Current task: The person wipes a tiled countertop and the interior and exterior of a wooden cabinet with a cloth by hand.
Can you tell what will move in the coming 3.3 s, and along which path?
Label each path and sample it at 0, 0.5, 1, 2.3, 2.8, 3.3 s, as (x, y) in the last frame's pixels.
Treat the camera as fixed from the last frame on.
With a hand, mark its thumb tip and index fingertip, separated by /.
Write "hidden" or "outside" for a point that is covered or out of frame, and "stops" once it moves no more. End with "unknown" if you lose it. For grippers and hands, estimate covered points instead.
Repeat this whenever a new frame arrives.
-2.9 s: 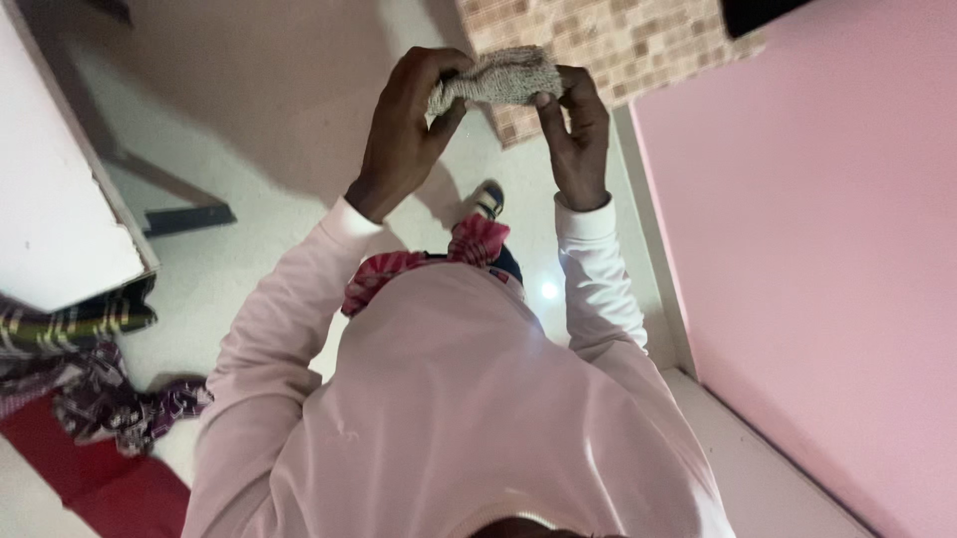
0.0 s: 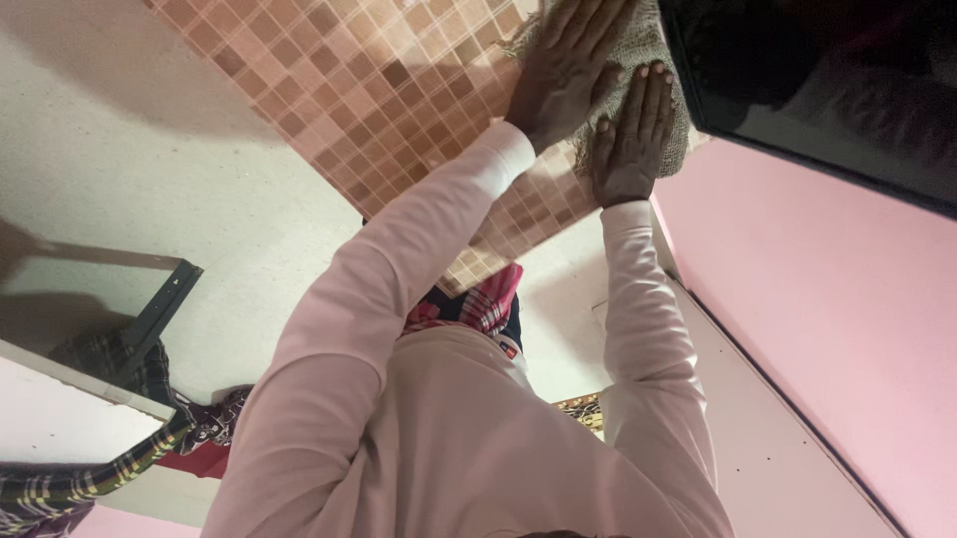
grey-brown woven cloth: (621, 72) (503, 70) (380, 68) hidden hidden outside

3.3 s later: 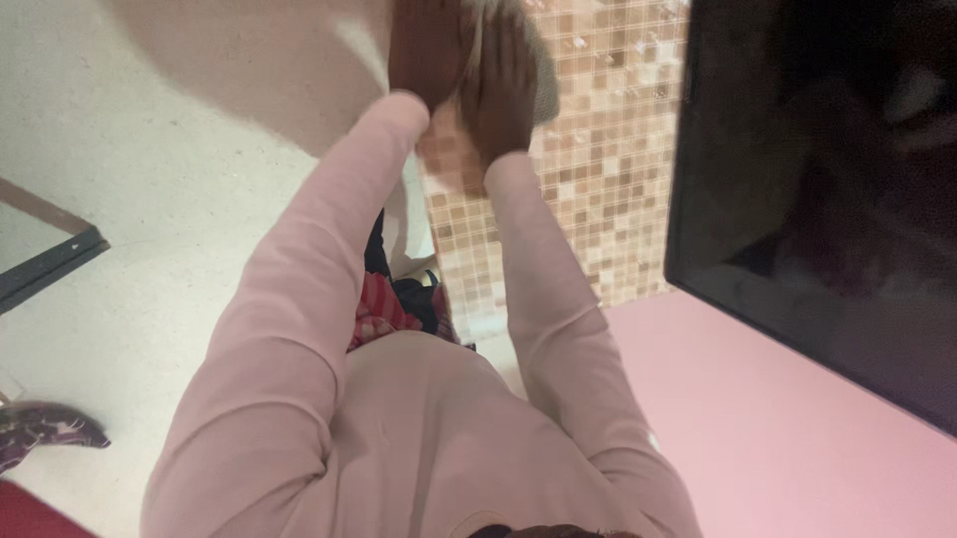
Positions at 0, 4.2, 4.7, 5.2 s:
grey-brown woven cloth: (490, 37) hidden hidden (521, 90)

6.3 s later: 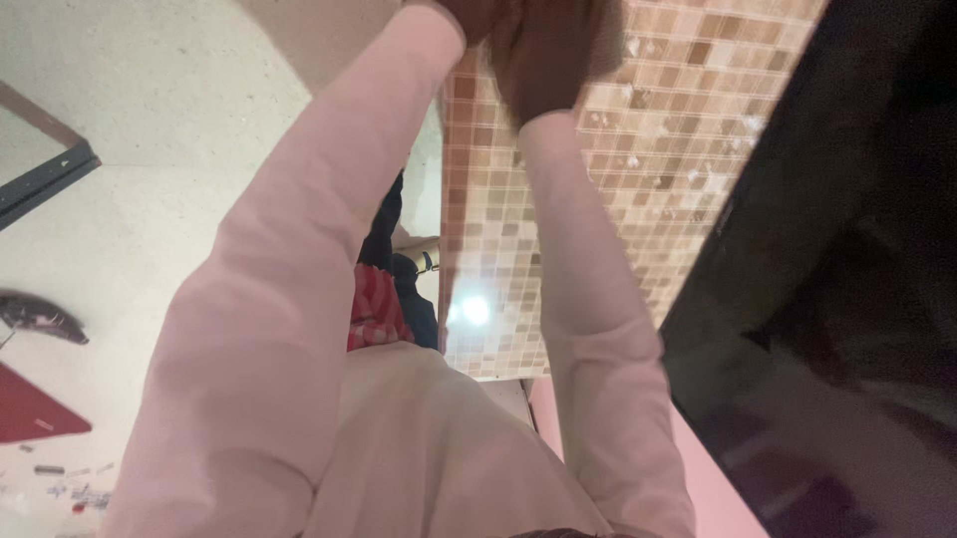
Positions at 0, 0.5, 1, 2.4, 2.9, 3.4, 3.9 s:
grey-brown woven cloth: (591, 27) (572, 75) (555, 117) (602, 164) (603, 200) (604, 234) (578, 325)

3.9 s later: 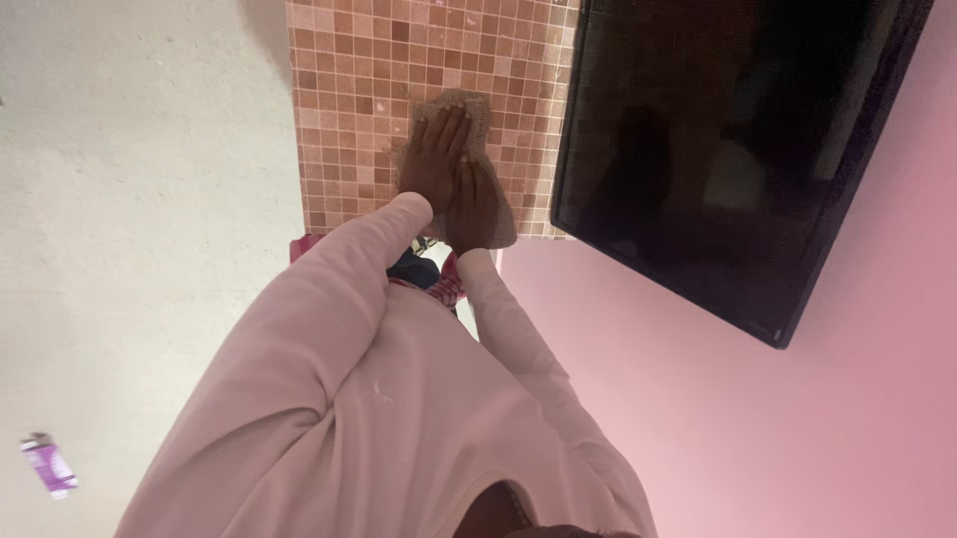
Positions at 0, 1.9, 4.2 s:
grey-brown woven cloth: (461, 164) (528, 8) outside
left hand: (463, 155)/(466, 116) outside unknown
right hand: (452, 190)/(465, 162) (491, 35)/outside outside

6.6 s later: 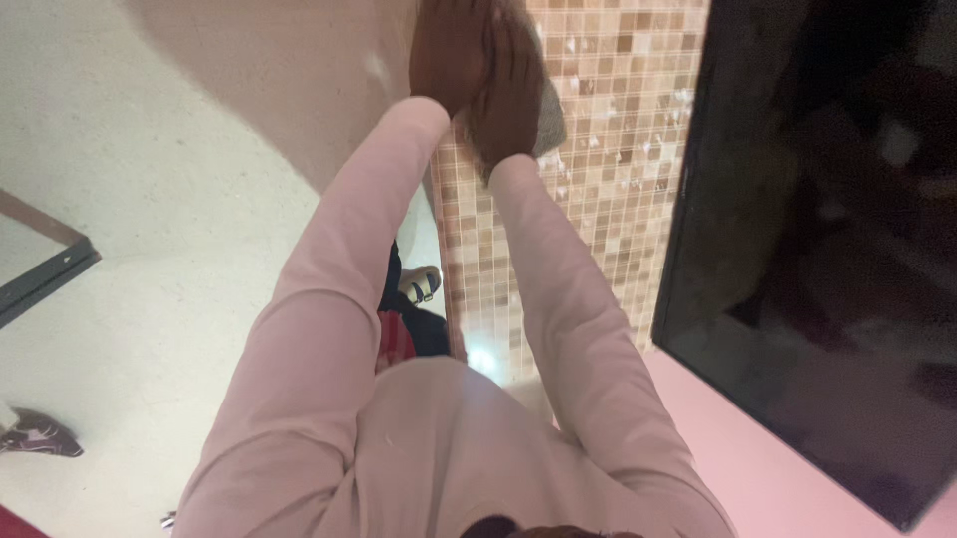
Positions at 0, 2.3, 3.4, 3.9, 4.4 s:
grey-brown woven cloth: (501, 57) (561, 15) outside outside outside
left hand: (488, 34)/outside outside outside outside unknown
right hand: (474, 67)/(503, 21) (539, 14)/outside outside outside outside

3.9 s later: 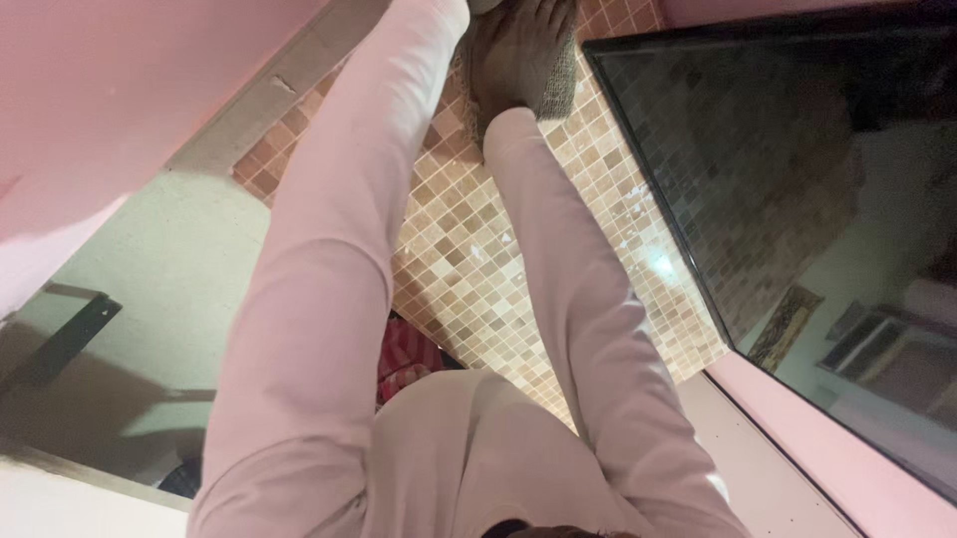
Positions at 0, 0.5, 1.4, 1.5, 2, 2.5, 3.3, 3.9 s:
grey-brown woven cloth: (516, 37) (515, 162) (559, 303) (562, 274) (549, 154) (577, 214) (649, 350) (593, 331)
right hand: (499, 1)/outside (485, 173)/(532, 131) (534, 319)/(563, 293) (533, 297)/(560, 267) (531, 166)/(561, 119) (573, 238)/(593, 206) (657, 363)/(668, 341) (568, 350)/(591, 328)

